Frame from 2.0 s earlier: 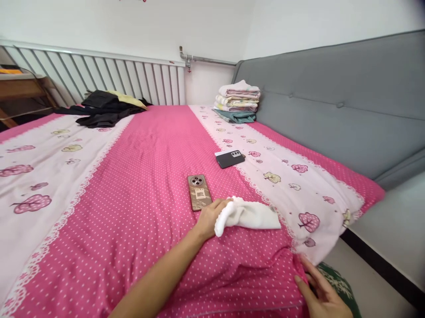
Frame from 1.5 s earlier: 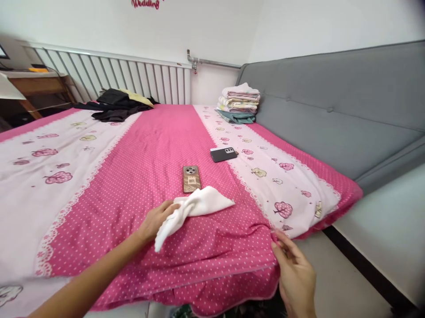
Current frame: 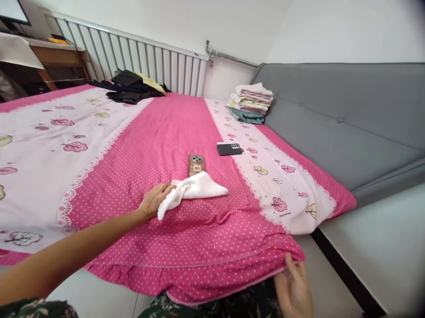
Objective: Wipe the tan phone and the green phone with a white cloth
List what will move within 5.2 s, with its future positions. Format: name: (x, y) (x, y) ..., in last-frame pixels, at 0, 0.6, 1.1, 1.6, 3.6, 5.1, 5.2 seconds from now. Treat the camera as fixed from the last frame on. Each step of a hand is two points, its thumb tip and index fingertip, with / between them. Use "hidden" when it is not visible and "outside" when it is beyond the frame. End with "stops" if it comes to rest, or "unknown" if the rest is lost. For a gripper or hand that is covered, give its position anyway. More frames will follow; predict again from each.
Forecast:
white cloth: (193, 188) (192, 188) (192, 187) (191, 187) (218, 157) (254, 134) (258, 145)
pink polka-dot bedsheet: (173, 159) (172, 165) (171, 169) (170, 171) (187, 145) stops
left hand: (171, 196)/(176, 190) (171, 196)/(176, 189) (171, 196)/(176, 189) (172, 196)/(175, 190) (212, 147)/(210, 150) unknown
right hand: (285, 250)/(284, 241) (337, 264)/(350, 270) (349, 277)/(367, 285) (353, 280)/(369, 282) (243, 170)/(246, 164) (256, 123)/(257, 110) (241, 132)/(239, 121)

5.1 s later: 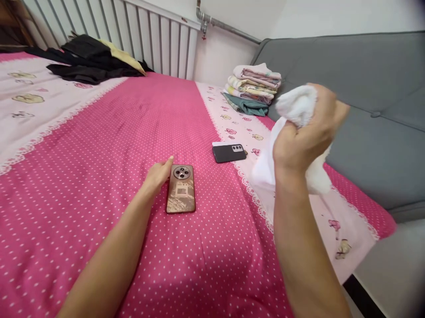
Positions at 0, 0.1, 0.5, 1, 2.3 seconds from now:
white cloth: (286, 141) (293, 163) (246, 193) (250, 196) (230, 184)
tan phone: (181, 188) (181, 188) (189, 188) (198, 186) (211, 177)
right hand: (294, 122)/(298, 93) (259, 137)/(255, 115) (206, 168)/(209, 160) (202, 173)/(200, 162) (223, 154)/(214, 145)

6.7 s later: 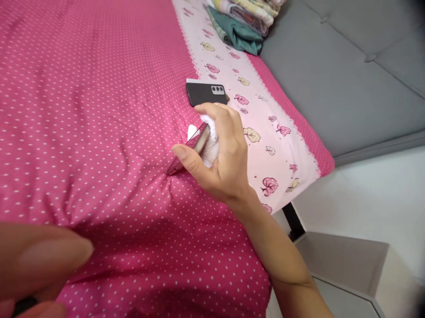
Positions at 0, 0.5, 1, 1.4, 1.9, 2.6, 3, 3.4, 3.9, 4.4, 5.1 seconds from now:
white cloth: (211, 145) (205, 145) (202, 144) (229, 160) (225, 161) (217, 165) stops
tan phone: (191, 148) (184, 147) (180, 145) (168, 135) (157, 124) (149, 126) (150, 125) (148, 122) (145, 118) (151, 123) (151, 122)
right hand: (165, 148)/(187, 105) (165, 150)/(187, 106) (165, 151)/(184, 106) (160, 160)/(170, 93) (145, 164)/(180, 95) (153, 170)/(172, 141) (155, 174)/(173, 148) (167, 168)/(174, 141) (165, 162)/(160, 141) (178, 176)/(168, 171) (176, 176)/(167, 171)

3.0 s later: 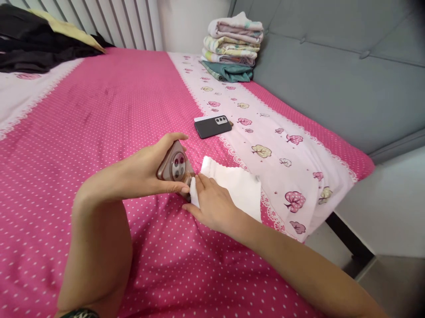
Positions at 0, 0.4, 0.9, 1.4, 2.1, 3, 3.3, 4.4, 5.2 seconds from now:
left hand: (190, 186)/(187, 140) (188, 180)/(182, 129) (188, 178)/(181, 128) (190, 177)/(182, 129) stops
right hand: (183, 204)/(194, 178) (192, 197)/(194, 173) (190, 193)/(184, 176) (202, 203)/(193, 199) (200, 203)/(192, 199) (199, 197)/(196, 191) stops

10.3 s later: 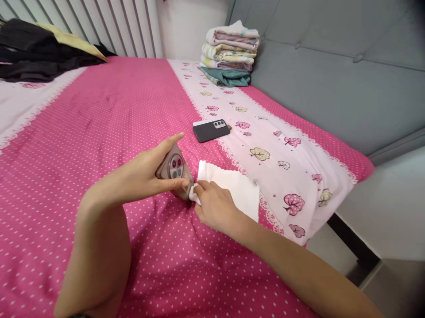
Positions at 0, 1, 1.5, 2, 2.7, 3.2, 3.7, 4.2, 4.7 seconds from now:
left hand: (191, 179)/(182, 135) (192, 180)/(183, 135) (191, 180)/(183, 135) (192, 180)/(184, 135) (195, 180)/(186, 130) (196, 183)/(189, 132) (197, 194)/(192, 134) (194, 191)/(190, 135) (192, 188)/(184, 134)
right hand: (198, 201)/(195, 194) (198, 202)/(195, 194) (198, 202)/(195, 194) (197, 202)/(195, 193) (198, 195)/(191, 187) (196, 190)/(185, 171) (190, 197)/(177, 182) (188, 203)/(179, 196) (190, 210)/(184, 203)

